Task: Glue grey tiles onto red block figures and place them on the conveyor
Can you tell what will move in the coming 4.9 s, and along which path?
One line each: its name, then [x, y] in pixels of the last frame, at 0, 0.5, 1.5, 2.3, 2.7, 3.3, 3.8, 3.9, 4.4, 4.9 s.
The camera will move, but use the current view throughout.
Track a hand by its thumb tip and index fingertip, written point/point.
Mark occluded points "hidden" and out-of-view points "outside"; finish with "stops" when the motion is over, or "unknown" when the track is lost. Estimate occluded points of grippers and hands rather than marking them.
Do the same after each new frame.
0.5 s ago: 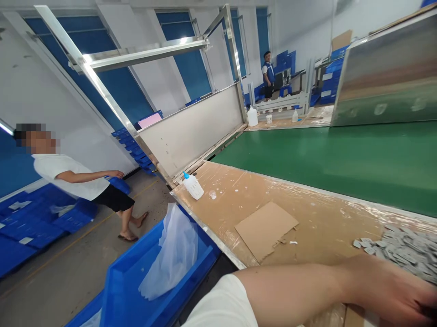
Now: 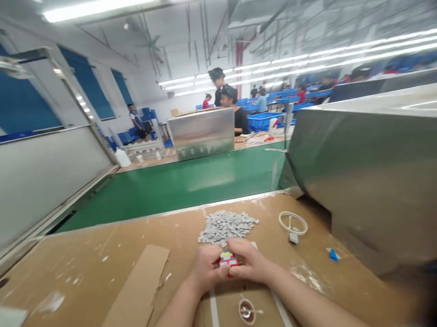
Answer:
red block toy figure: [227, 261] [228, 260] [225, 247] [224, 246] [225, 245] [231, 249] [234, 255] [235, 256] [234, 256] [221, 250]
left hand: [230, 266]/[217, 268] [228, 265]/[218, 267] [228, 258]/[223, 232] [222, 250]/[222, 234] [223, 248]/[223, 230] [234, 256]/[231, 242] [236, 263]/[235, 248] [237, 263]/[235, 248] [241, 265]/[238, 251] [229, 255]/[226, 234]
right hand: [228, 271]/[237, 262] [230, 276]/[236, 260] [227, 255]/[219, 237] [229, 246]/[219, 251] [225, 247]/[218, 233] [231, 265]/[217, 235] [226, 276]/[218, 244] [225, 276]/[218, 247] [225, 271]/[220, 248] [223, 250]/[218, 245]

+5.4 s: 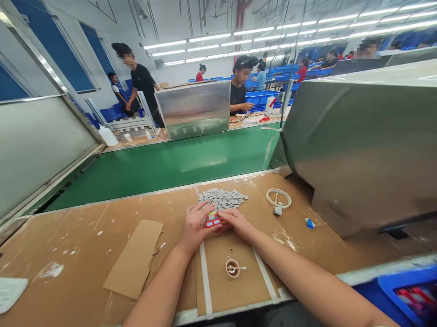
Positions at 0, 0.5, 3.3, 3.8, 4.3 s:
red block toy figure: [212, 220] [206, 177] [236, 149] stops
left hand: [219, 225]/[216, 209] [210, 211]/[204, 197] unknown
right hand: [217, 214]/[212, 222] [203, 184]/[203, 179] unknown

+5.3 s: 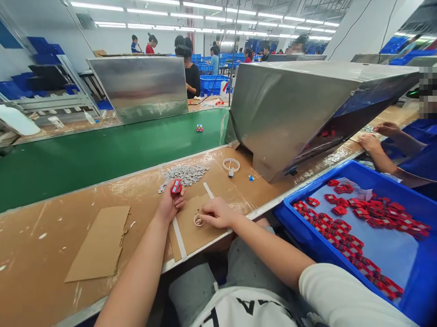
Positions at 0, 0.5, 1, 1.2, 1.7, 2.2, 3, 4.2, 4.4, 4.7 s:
red block toy figure: [177, 187] [181, 188] [181, 191] [183, 193] [185, 195] [186, 196] [174, 187] [178, 188] stops
thin glue applicator stick: [199, 217] [200, 218] [204, 213] [205, 205] [195, 192] [195, 192] [199, 216] stops
left hand: [179, 182]/[182, 182] [184, 186]/[184, 185] [188, 194]/[186, 188] [191, 197]/[187, 192] [190, 200]/[188, 196] [190, 201]/[189, 197] [183, 190]/[177, 185] stops
right hand: [199, 219]/[213, 220] [198, 219]/[210, 220] [202, 213]/[214, 216] [205, 195]/[217, 204] [198, 184]/[207, 193] [195, 186]/[203, 194] [194, 201]/[206, 205] [182, 184]/[185, 188] stops

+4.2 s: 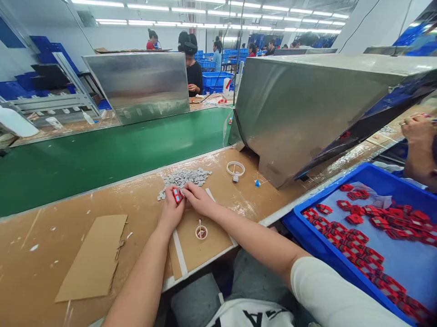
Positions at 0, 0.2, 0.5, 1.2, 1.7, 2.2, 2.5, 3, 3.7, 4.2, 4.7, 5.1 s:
left hand: [185, 196]/[177, 191] [184, 197]/[178, 191] [183, 197]/[178, 191] [183, 199]/[179, 192] [178, 199]/[178, 193] [180, 201]/[180, 193] [181, 204]/[180, 196] [181, 199]/[181, 194] [178, 190]/[184, 188] [177, 192]/[183, 188] [183, 193]/[179, 182] [187, 195]/[182, 185]
right hand: [183, 191]/[186, 196] [183, 192]/[185, 196] [182, 193]/[185, 198] [184, 195]/[188, 200] [184, 197]/[186, 202] [182, 201]/[185, 203] [183, 203]/[187, 206] [184, 196]/[188, 202] [183, 199]/[188, 204] [182, 200]/[188, 203] [187, 192]/[185, 192] [187, 193]/[186, 194]

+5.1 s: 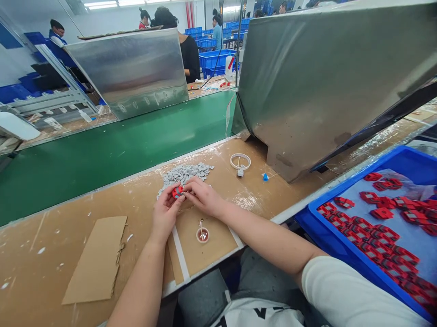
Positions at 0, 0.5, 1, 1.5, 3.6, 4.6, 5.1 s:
red block toy figure: [178, 192] [180, 196] [178, 202] [180, 204] [181, 198] [181, 201] [178, 202]
left hand: [184, 196]/[179, 185] [181, 195]/[179, 184] [178, 191]/[182, 202] [180, 193]/[182, 203] unknown
right hand: [185, 194]/[184, 194] [184, 198]/[184, 200] [182, 202]/[180, 202] [183, 203]/[183, 205] [183, 202]/[189, 205] [185, 204]/[182, 205] [182, 201]/[183, 201]

